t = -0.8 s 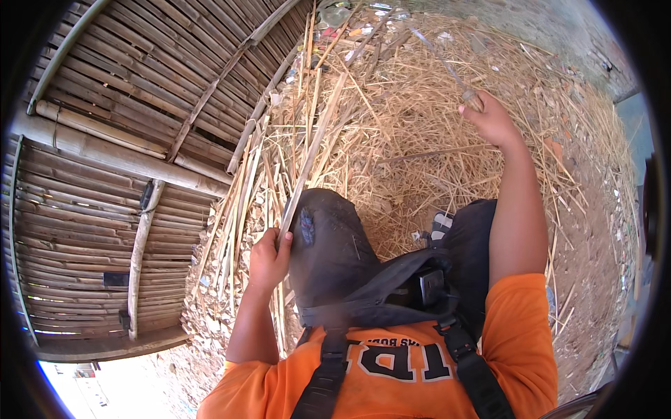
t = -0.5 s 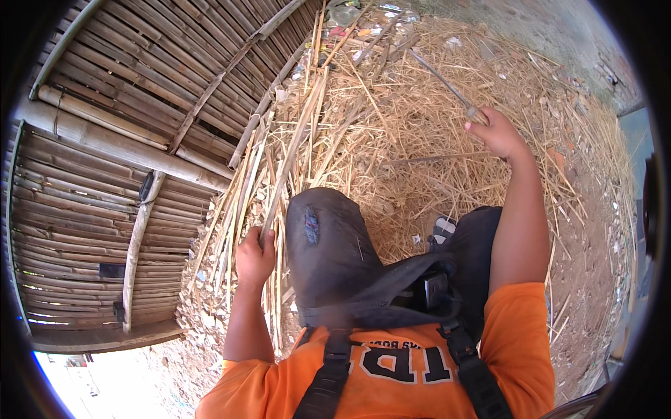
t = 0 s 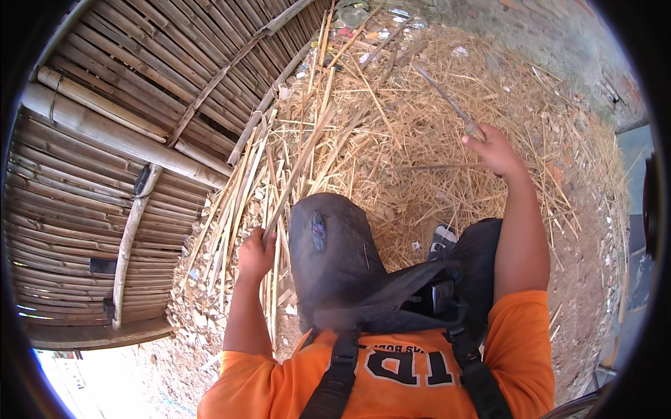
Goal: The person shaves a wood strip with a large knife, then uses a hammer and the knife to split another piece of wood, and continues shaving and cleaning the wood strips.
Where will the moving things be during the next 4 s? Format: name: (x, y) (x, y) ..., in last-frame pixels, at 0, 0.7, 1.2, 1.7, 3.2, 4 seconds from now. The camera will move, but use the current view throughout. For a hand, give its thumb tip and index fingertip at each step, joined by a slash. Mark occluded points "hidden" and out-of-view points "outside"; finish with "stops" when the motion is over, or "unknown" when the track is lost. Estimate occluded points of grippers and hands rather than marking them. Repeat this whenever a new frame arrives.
large long-bladed knife: (452, 104) (343, 155) (332, 193) (365, 152) (342, 179) (354, 132)
long thin bamboo strip: (297, 173) (348, 180) (340, 189) (348, 176) (340, 181) (361, 149)
left hand: (273, 235)/(265, 237) (305, 244)/(297, 253) (302, 247)/(293, 257) (304, 242)/(295, 253) (302, 247)/(294, 257) (320, 223)/(312, 237)
right hand: (466, 141)/(471, 133) (397, 184)/(397, 173) (395, 200)/(385, 187) (412, 176)/(409, 167) (400, 185)/(393, 178) (404, 177)/(398, 169)

